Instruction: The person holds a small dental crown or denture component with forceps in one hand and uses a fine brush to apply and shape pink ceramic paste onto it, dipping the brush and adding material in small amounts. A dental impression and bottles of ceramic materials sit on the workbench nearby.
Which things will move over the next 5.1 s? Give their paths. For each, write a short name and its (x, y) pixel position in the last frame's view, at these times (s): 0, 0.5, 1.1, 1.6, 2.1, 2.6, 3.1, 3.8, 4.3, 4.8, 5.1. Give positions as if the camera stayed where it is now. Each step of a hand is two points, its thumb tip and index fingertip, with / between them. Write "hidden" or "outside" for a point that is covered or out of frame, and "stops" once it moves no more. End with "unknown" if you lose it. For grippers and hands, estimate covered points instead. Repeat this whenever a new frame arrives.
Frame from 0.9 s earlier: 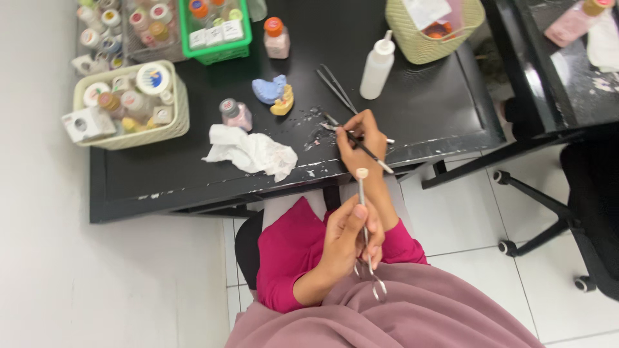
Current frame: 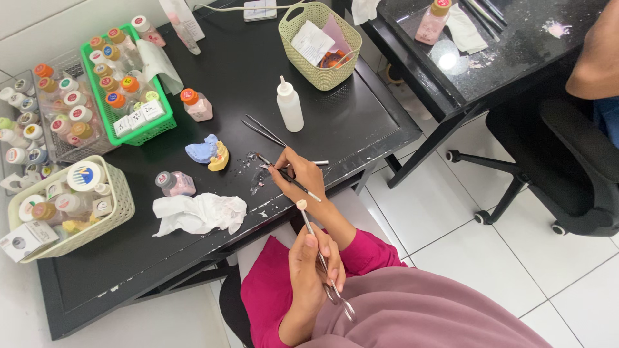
fine brush with black handle: (290, 179) (291, 184) (294, 188) (346, 205) (363, 222) (365, 201) (367, 153) (370, 168) (371, 170) (365, 170) (382, 163)
metal locking forceps: (322, 261) (318, 265) (313, 257) (304, 256) (300, 257) (298, 237) (294, 219) (289, 213) stops
small ivory dental crown: (301, 204) (297, 209) (294, 204) (284, 205) (275, 199) (282, 171) (280, 157) (276, 163) (279, 165) (280, 169) (295, 183)
left hand: (304, 234)/(322, 250) (301, 238)/(319, 256) (297, 231)/(314, 248) (288, 233)/(307, 250) (278, 228)/(300, 247) (280, 207)/(304, 227) (275, 192)/(299, 210) (276, 194)/(297, 211) (279, 193)/(298, 212) (282, 194)/(300, 211) (291, 203)/(294, 213)
right hand: (268, 168)/(280, 167) (269, 174)/(280, 171) (275, 176)/(286, 176) (325, 193)/(344, 191) (341, 202)/(361, 203) (337, 179)/(360, 171) (333, 155)/(338, 143) (313, 160)/(343, 150) (311, 162)/(342, 153) (308, 163)/(337, 153) (335, 162)/(361, 149)

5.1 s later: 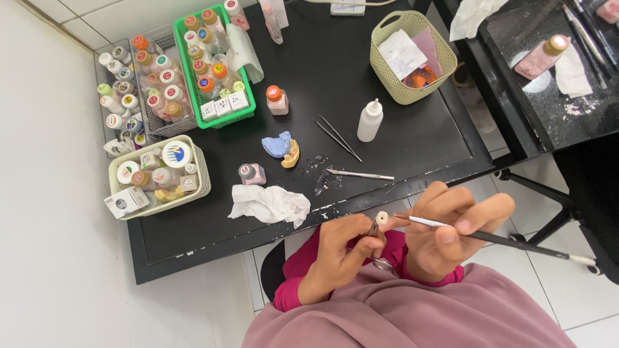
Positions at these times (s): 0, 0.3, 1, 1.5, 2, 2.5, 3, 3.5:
fine brush with black handle: (489, 238) (488, 210) (334, 184) (428, 211) (427, 215) (431, 221) (432, 229) (434, 231)
metal locking forceps: (375, 246) (343, 239) (278, 235) (318, 250) (325, 252) (328, 254) stops
small ivory dental crown: (382, 217) (340, 217) (267, 204) (333, 233) (339, 237) (342, 239) stops
left hand: (380, 239)/(374, 242) (346, 234)/(345, 226) (273, 223)/(285, 234) (330, 249)/(324, 241) (336, 253)/(329, 245) (338, 254)/(333, 246) stops
right hand: (441, 224)/(466, 214) (438, 186)/(463, 183) (307, 193)/(314, 188) (409, 225)/(403, 203) (391, 235)/(383, 215) (394, 238)/(385, 219) (398, 245)/(388, 222) (397, 247)/(388, 224)

